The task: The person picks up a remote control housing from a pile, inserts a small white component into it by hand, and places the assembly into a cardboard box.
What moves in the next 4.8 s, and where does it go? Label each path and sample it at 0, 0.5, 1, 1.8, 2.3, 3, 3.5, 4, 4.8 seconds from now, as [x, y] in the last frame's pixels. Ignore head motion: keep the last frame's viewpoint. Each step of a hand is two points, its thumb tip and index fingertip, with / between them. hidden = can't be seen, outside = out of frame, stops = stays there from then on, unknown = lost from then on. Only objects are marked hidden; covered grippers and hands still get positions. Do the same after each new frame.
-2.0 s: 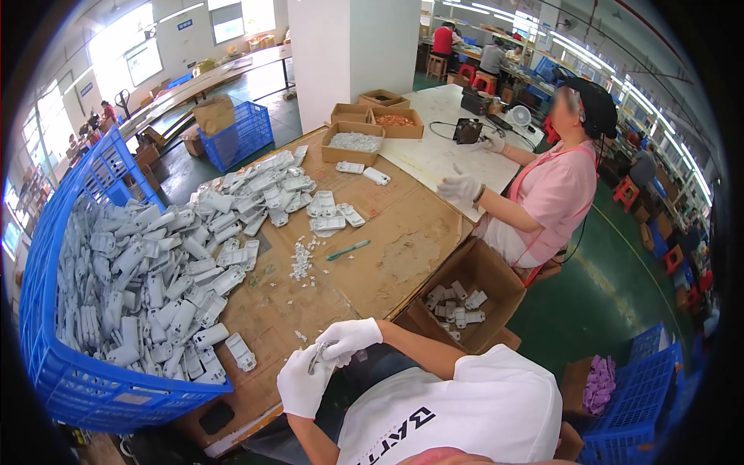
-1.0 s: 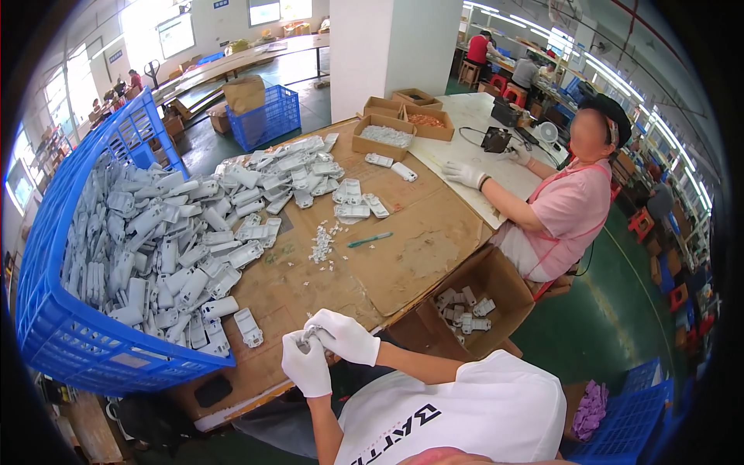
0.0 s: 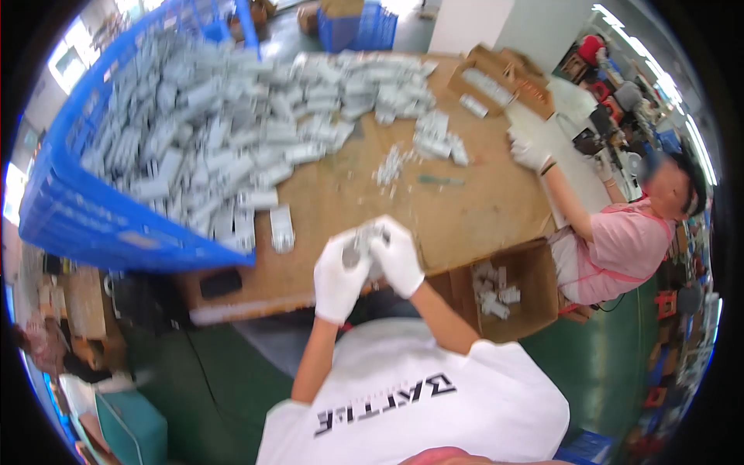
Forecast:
white remote control housing: [364, 243] [372, 235] [366, 229] [379, 226] [398, 217] [471, 205] [530, 185] hidden hidden
white remote control housing: [515, 125] [515, 125] [515, 125] [515, 125] [515, 125] [515, 125] [506, 131] [436, 158] [342, 253]
left hand: [365, 254]/[358, 235] [369, 242]/[363, 228] [361, 238]/[355, 222] [375, 232]/[372, 216] [388, 221]/[384, 203] [350, 226]/[347, 205] [316, 240]/[305, 222] [311, 234]/[305, 220] [333, 263]/[321, 236]
right hand: [375, 241]/[369, 236] [376, 233]/[372, 231] [369, 227]/[365, 227] [383, 224]/[379, 223] [410, 233]/[416, 206] [462, 223]/[468, 218] [499, 147]/[507, 141] [435, 186]/[438, 185] [402, 192]/[404, 189]

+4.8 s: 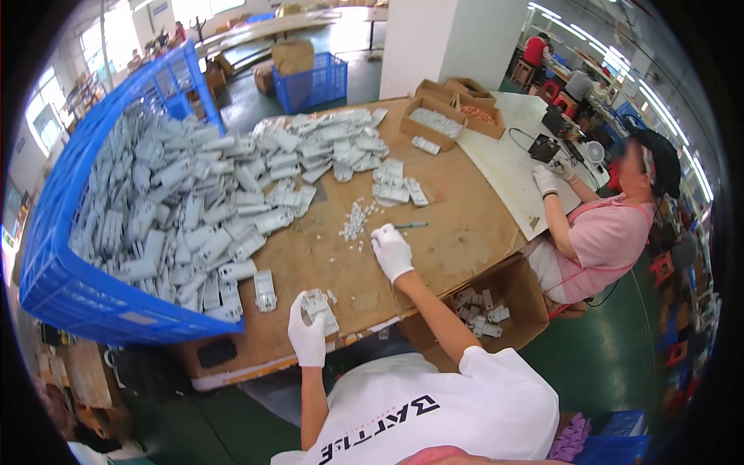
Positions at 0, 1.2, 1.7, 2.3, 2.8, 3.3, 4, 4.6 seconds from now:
white remote control housing: [320, 312] [365, 296] [368, 302] [349, 311] [309, 305] [311, 306] [331, 303] [338, 296]
left hand: [318, 319]/[303, 296] [338, 285]/[329, 266] [340, 293]/[333, 274] [349, 309]/[341, 290] [330, 305]/[323, 289] [322, 308]/[318, 295] [325, 310]/[322, 303] [328, 306]/[327, 299]
right hand: [372, 242]/[374, 239] [337, 282]/[339, 277] [341, 285]/[340, 271] [347, 301]/[341, 290] [336, 301]/[331, 283] [329, 304]/[323, 290] [333, 308]/[328, 303] [335, 304]/[330, 299]

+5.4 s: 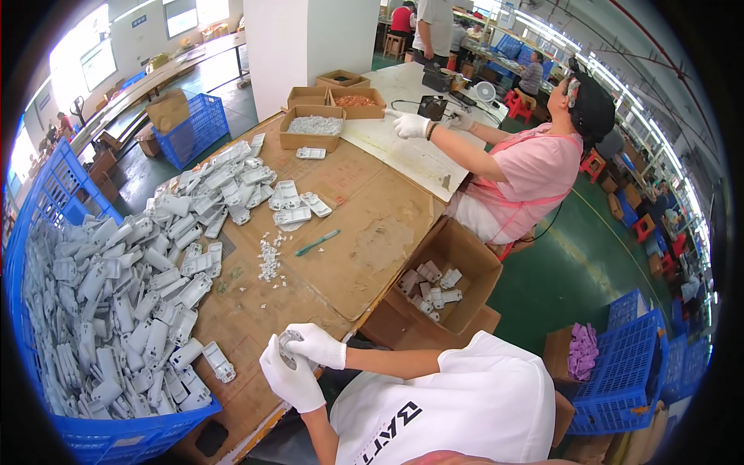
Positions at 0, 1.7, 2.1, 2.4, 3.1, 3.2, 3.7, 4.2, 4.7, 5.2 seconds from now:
white remote control housing: [289, 346] [278, 336] [319, 270] [393, 192] [399, 185] stops
white remote control housing: [316, 205] [316, 205] [316, 205] [316, 205] [328, 202] [303, 239] [290, 350] [293, 347] [291, 330] [289, 334]
left hand: [292, 354]/[275, 338] [275, 339]/[256, 325] [287, 324]/[262, 310] [235, 371]/[213, 366] [245, 364]/[232, 355] [269, 348]/[256, 336] [294, 351]/[273, 333] [293, 348]/[274, 330] [292, 328]/[273, 313] [293, 331]/[275, 314]
right hand: [288, 346]/[286, 345] [300, 346]/[287, 321] [331, 297]/[333, 283] [392, 203]/[400, 193] [333, 215]/[333, 208] [311, 254]/[308, 247] [295, 292]/[288, 290] [302, 291]/[302, 287] [299, 307]/[296, 302] [290, 323]/[284, 315]

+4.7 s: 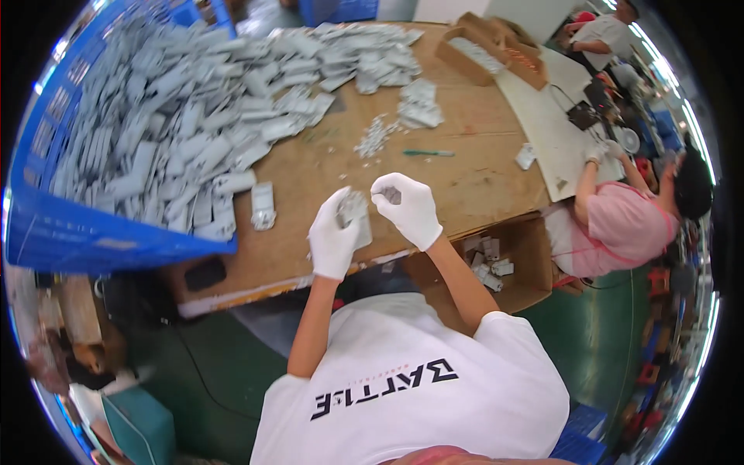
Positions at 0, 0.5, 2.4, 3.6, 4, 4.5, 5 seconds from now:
white remote control housing: [355, 217] [350, 220] [352, 211] [524, 159] [539, 149] stops
white remote control housing: [263, 206] [263, 206] [263, 206] [261, 209] [261, 207] [283, 207] [301, 202]
left hand: [354, 216]/[345, 192] [354, 219]/[348, 194] [353, 222]/[349, 198] [267, 225]/[246, 209] [274, 223]/[259, 215] [280, 219]/[278, 204] [299, 208]/[295, 194]
right hand: [374, 201]/[374, 194] [357, 211]/[356, 200] [358, 210]/[357, 203] [513, 161]/[524, 157] [530, 148]/[533, 149] [376, 177]/[376, 166] [361, 165]/[361, 162]

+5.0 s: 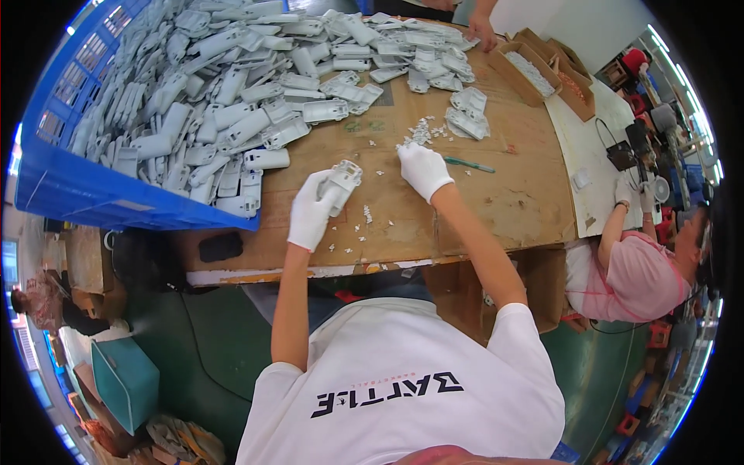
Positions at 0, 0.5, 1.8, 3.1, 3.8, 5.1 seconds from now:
white remote control housing: [339, 187] [359, 199] [376, 214] [392, 208] [395, 210] [591, 173]
small white plastic component: [401, 146] [383, 171] hidden hidden hidden hidden
left hand: [335, 192]/[334, 177] [360, 203]/[352, 177] [375, 209]/[372, 198] [385, 215]/[382, 193] [386, 210]/[385, 188] [315, 120]/[316, 119]
right hand: [406, 161]/[406, 158] [389, 171]/[388, 166] [383, 208]/[375, 194] [390, 207]/[379, 187] [405, 208]/[404, 176] [514, 148]/[519, 140]

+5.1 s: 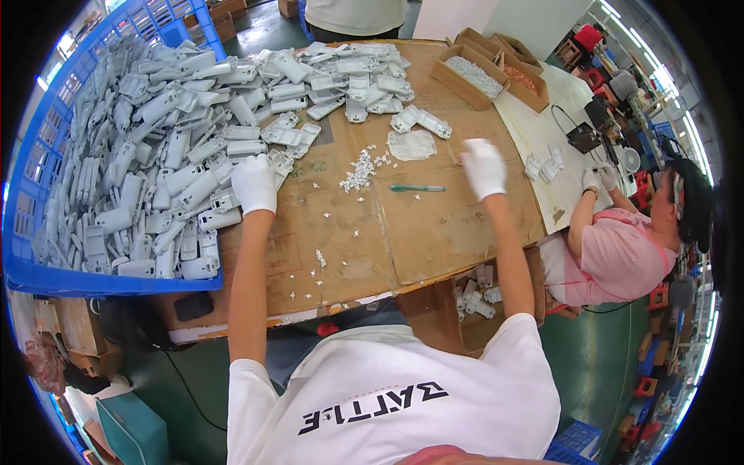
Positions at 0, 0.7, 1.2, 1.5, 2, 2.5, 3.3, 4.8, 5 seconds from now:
white remote control housing: [276, 170] [323, 230] [322, 248] [327, 250] [329, 257] [332, 255] [336, 256] [537, 168] [534, 165]
white remote control housing: hidden [272, 175] [272, 175] [272, 175] [272, 175] [272, 175] [272, 175] [279, 176] [281, 193]
left hand: [262, 168]/[262, 167] [323, 232]/[309, 200] [340, 241]/[328, 219] [341, 244]/[336, 226] [337, 243]/[332, 233] [341, 245]/[332, 227] [347, 250]/[339, 232] [294, 196]/[293, 185] [292, 209]/[296, 197]
right hand: [466, 157]/[470, 148] [397, 171]/[394, 167] [344, 228]/[345, 222] [345, 230]/[335, 212] [350, 243]/[336, 222] [345, 240]/[335, 220] [349, 241]/[337, 227] [522, 173]/[529, 163] [445, 169]/[447, 157]

